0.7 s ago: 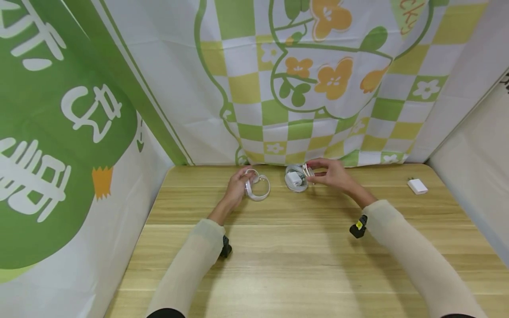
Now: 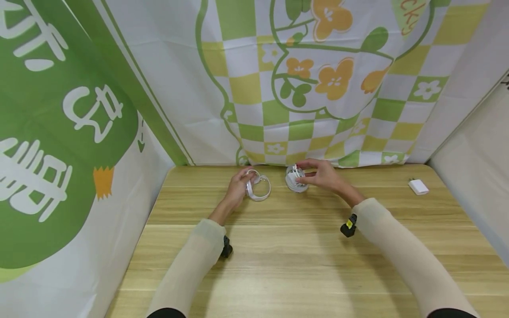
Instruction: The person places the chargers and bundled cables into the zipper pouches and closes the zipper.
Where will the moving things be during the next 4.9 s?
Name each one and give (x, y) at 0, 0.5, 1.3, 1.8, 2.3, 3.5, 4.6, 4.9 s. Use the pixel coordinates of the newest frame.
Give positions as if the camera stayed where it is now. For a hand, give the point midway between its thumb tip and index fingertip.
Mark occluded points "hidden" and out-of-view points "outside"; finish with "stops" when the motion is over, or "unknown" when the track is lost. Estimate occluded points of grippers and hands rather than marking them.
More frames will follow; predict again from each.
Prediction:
coiled white cable with red ties: (297, 174) (287, 175) (269, 176) (261, 178) (259, 180) (258, 187) stops
right hand: (289, 173) (278, 174) (261, 176) (254, 179) (252, 183) (248, 186) (250, 185) (252, 182)

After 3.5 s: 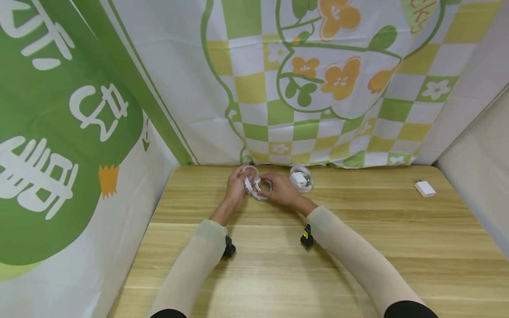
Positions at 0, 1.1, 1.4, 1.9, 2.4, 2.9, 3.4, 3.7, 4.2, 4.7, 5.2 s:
right hand: (252, 186) (254, 184) (256, 182) (262, 181) (268, 182) (272, 182) (279, 183) (282, 184) (292, 186) (303, 189) (316, 190)

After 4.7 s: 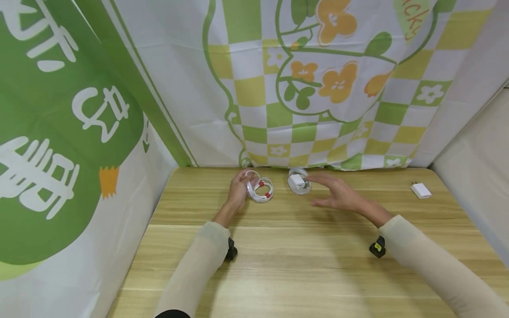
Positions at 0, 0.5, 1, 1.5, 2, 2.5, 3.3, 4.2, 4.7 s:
right hand: (301, 190) (314, 192) (327, 194) (342, 198) (357, 195) (367, 192) (386, 188) (399, 190) (400, 191)

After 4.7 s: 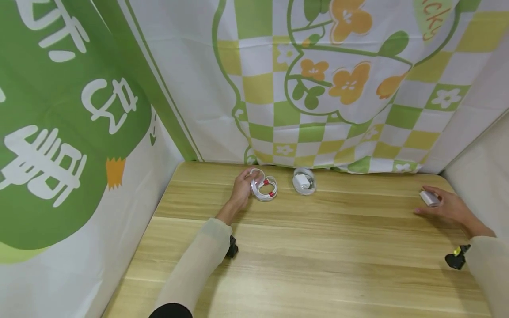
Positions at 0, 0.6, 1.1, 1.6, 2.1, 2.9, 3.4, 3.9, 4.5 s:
white wall charger: (429, 198) (428, 199) (425, 200) (423, 200) (420, 201) (411, 196) (403, 194) (395, 190) (385, 189)
right hand: (408, 197) (408, 199) (408, 199) (406, 198) (403, 200) (395, 196) (388, 193) (380, 190) (370, 188)

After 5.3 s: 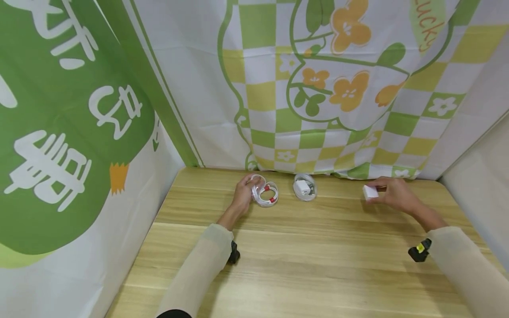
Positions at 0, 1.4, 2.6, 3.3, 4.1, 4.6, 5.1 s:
white wall charger: (371, 192) (349, 191) (331, 191) (321, 193) (305, 194) (295, 194) (287, 194)
right hand: (357, 192) (337, 192) (319, 192) (309, 194) (294, 195) (285, 194) (277, 195)

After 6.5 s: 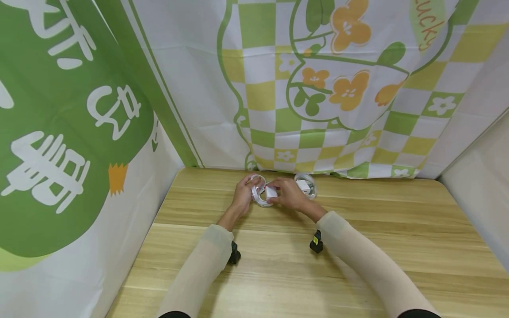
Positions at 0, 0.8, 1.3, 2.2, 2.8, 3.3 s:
right hand: (260, 193) (260, 191) (261, 191) (266, 184) (269, 181) (266, 184)

